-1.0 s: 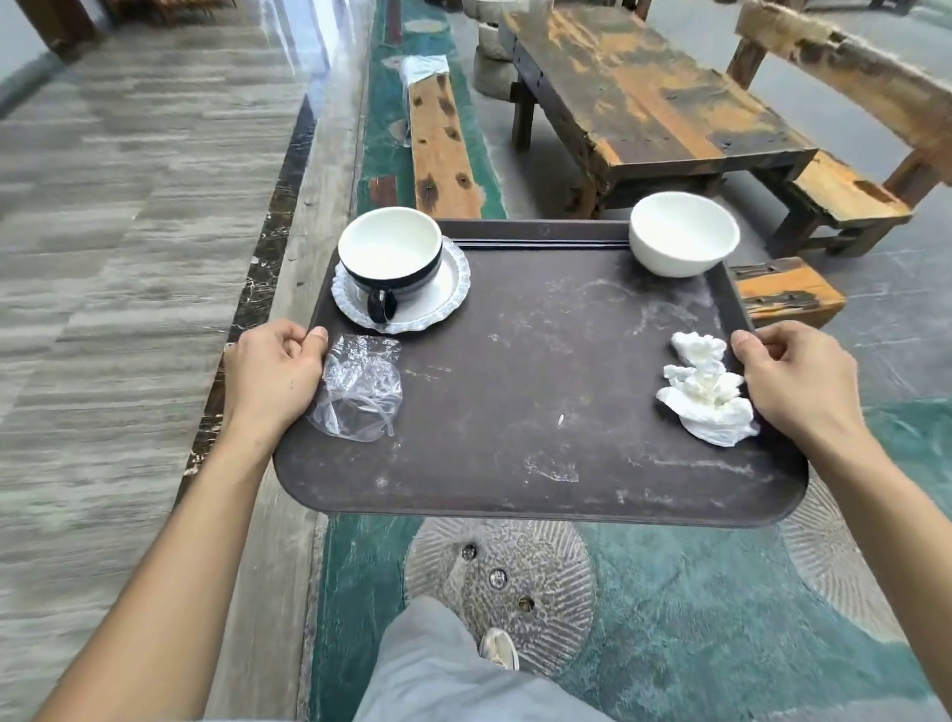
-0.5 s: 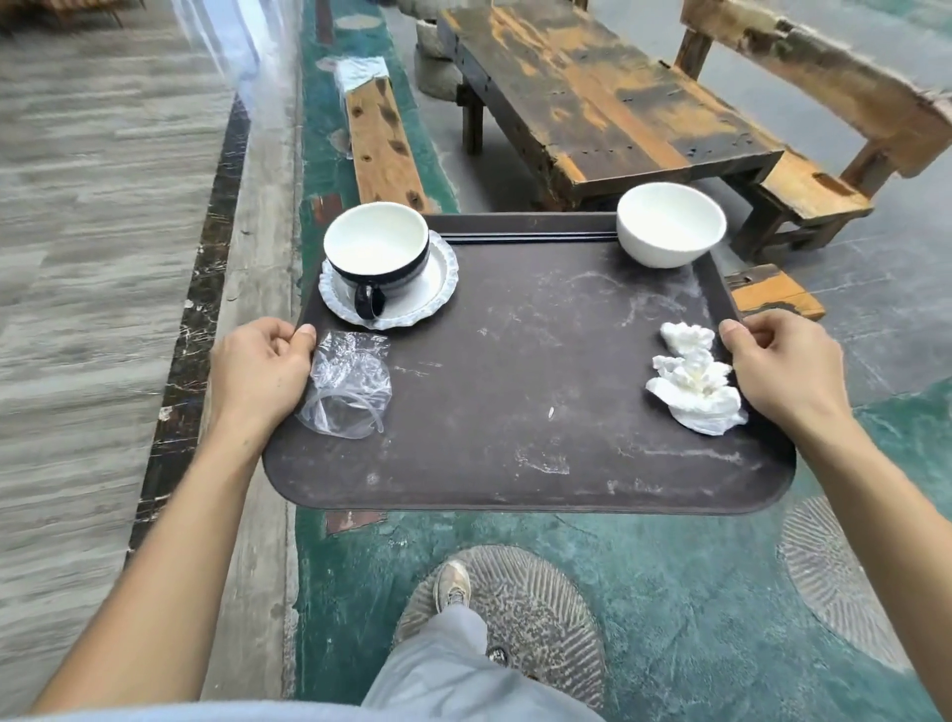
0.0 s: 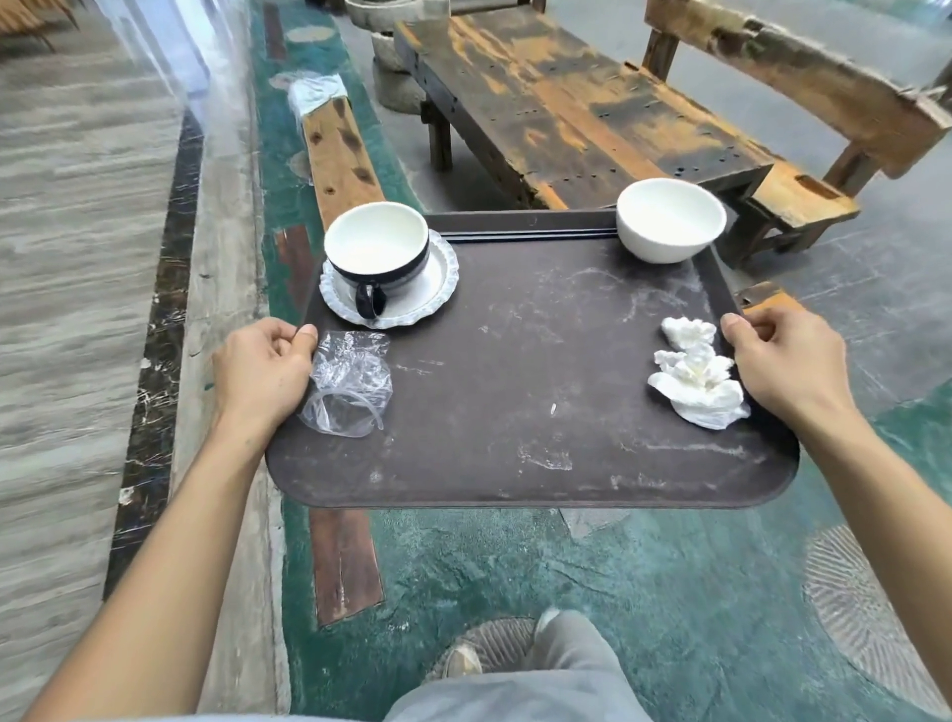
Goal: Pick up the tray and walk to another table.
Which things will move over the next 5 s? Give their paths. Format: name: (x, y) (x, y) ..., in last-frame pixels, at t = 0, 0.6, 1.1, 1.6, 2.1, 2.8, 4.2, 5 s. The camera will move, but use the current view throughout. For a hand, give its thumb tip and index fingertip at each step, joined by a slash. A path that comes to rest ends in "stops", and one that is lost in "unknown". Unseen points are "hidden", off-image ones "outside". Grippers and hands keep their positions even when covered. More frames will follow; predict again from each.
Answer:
dark brown serving tray with dishes: (528, 359) (564, 202) (529, 143) (499, 91) (500, 66) (520, 31) (568, 115) (566, 130)
left hand: (309, 325)/(309, 348) (410, 189)/(410, 207) (408, 125)/(407, 142) (396, 74)/(394, 90) (410, 50)/(409, 65) (448, 17)/(445, 29) (540, 92)/(534, 93) (538, 105)/(535, 109)
right hand: (729, 312)/(728, 335) (705, 156)/(707, 177) (644, 111)/(646, 130) (599, 67)/(602, 85) (588, 44)/(591, 60) (598, 16)/(597, 29) (607, 135)/(603, 144) (597, 153)/(596, 161)

